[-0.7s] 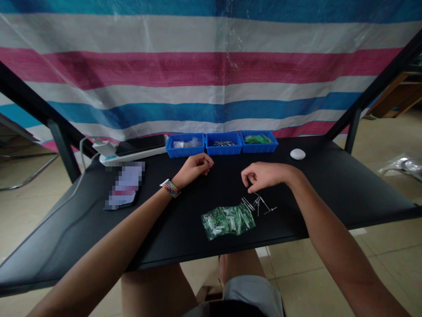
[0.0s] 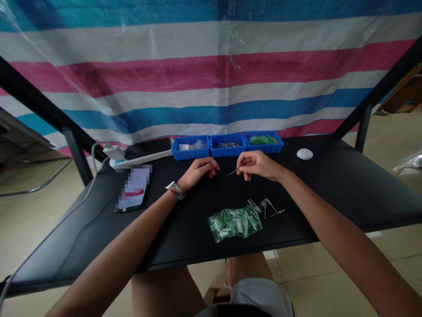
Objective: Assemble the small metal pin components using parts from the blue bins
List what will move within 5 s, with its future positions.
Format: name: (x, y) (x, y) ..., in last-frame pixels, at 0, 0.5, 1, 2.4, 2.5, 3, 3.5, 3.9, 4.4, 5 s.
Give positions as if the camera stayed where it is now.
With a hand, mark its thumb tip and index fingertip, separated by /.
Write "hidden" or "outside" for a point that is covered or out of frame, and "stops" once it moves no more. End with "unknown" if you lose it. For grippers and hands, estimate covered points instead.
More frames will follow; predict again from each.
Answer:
thin metal pin: (234, 172) (224, 171) (223, 168) (223, 166) (223, 166) (222, 167) (223, 168) (223, 167) (241, 137) hidden
right hand: (238, 172)/(239, 169) (231, 169)/(230, 171) (230, 169)/(227, 166) (227, 168)/(227, 167) (227, 169)/(227, 166) (225, 171)/(229, 170) (225, 170)/(229, 168) (226, 169)/(228, 166) (247, 141)/(248, 142) (241, 153)/(238, 154)

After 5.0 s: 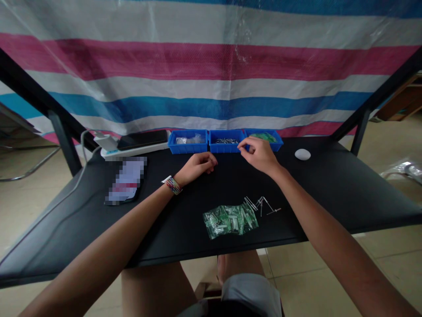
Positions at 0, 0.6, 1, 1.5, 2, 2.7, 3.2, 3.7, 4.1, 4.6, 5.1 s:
thin metal pin: hidden (262, 202) (261, 201) (249, 179) (225, 168) (225, 165) (224, 164) (225, 165) (225, 164) (225, 166) (225, 162)
right hand: (241, 150)/(238, 151) (261, 199)/(257, 198) (268, 202)/(265, 196) (258, 184)/(256, 183) (232, 171)/(234, 172) (228, 163)/(231, 165) (229, 167)/(231, 165) (229, 161)/(230, 164) (227, 166)/(231, 162) (227, 167)/(229, 161) (230, 161)/(233, 160)

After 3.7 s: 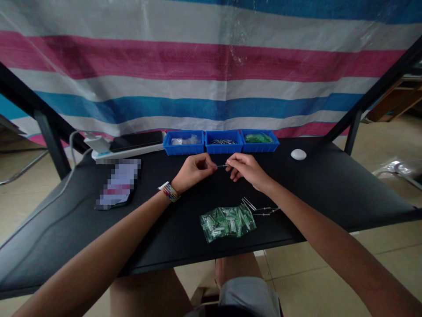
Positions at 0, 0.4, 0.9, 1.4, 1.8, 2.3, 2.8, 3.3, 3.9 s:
thin metal pin: (222, 166) (222, 165) (221, 166) (221, 163) (258, 109) hidden hidden hidden hidden
thin metal pin: hidden hidden hidden hidden hidden (249, 204) (250, 203) (238, 175) (223, 170)
right hand: (225, 162)/(227, 165) (224, 167)/(228, 163) (224, 168)/(226, 162) (227, 161)/(230, 161) (264, 116)/(260, 114) (243, 154)/(241, 156) (257, 205)/(258, 206) (242, 178)/(244, 177) (225, 173)/(228, 169)

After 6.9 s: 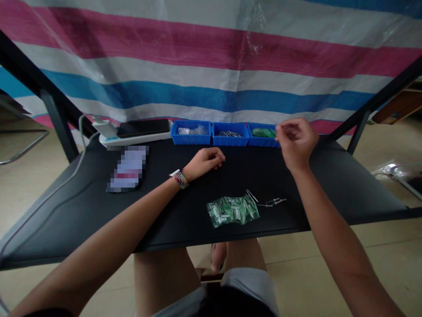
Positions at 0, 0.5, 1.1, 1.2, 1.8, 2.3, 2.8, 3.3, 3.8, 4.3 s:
thin metal pin: (280, 201) (280, 201) (286, 198) (281, 199) (246, 162) (232, 159) stops
left hand: (224, 160)/(224, 162) (226, 157)/(217, 165) (227, 162)/(208, 163) (227, 158)/(210, 163) (222, 152)/(224, 158) (226, 162)/(226, 164) (228, 160)/(226, 162) (228, 156)/(224, 163) (228, 162)/(223, 162) (228, 163)/(225, 162)
right hand: (277, 124)/(281, 127) (255, 140)/(251, 138) (288, 202)/(287, 201) (286, 201)/(285, 202) (252, 165)/(254, 164) (237, 163)/(237, 158) (236, 160)/(238, 162) (237, 161)/(239, 160) (234, 163)/(235, 162) (234, 163)/(238, 163)

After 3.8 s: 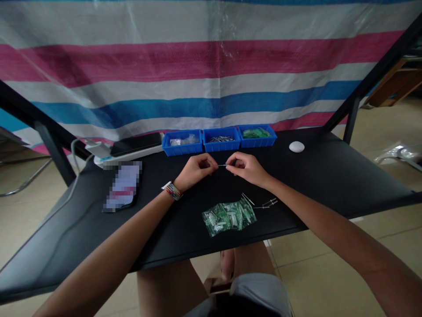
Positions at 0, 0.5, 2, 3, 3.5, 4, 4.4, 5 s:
thin metal pin: (222, 166) (222, 166) (237, 140) hidden hidden hidden hidden hidden
thin metal pin: (270, 202) (270, 202) (270, 202) (269, 202) (264, 197) (230, 162) (221, 165) (222, 166)
left hand: (220, 168)/(215, 168) (220, 169)/(217, 168) (222, 171)/(214, 171) (211, 154)/(200, 175) (211, 156)/(203, 176) (215, 159)/(214, 168) (217, 163)/(215, 173) (219, 166)/(217, 173)
right hand: (226, 168)/(228, 167) (226, 168)/(230, 168) (242, 141)/(246, 141) (276, 200)/(274, 199) (271, 196)/(273, 197) (235, 166)/(238, 164) (229, 168)/(231, 167) (230, 168)/(231, 169)

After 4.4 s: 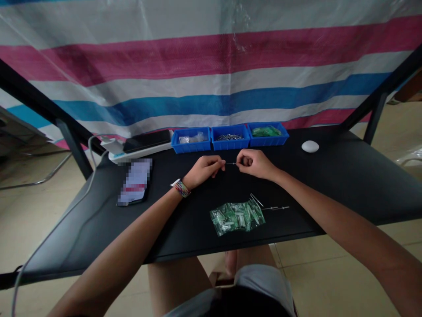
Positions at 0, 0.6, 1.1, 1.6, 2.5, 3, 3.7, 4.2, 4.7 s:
thin metal pin: (231, 164) (232, 165) (231, 166) (232, 167) (231, 168) (232, 167) (233, 162) (239, 137) hidden
left hand: (227, 162)/(224, 172) (229, 165)/(226, 171) (229, 168)/(221, 169) (229, 168)/(227, 173) (229, 167)/(226, 166) (230, 168)/(226, 173) (229, 172)/(224, 167) stops
right hand: (239, 168)/(241, 166) (239, 167)/(240, 168) (236, 166)/(238, 169) (234, 168)/(238, 167) (235, 170)/(239, 168) (235, 170)/(239, 166) (237, 163)/(240, 162) (245, 130)/(245, 130) (256, 200)/(261, 194)

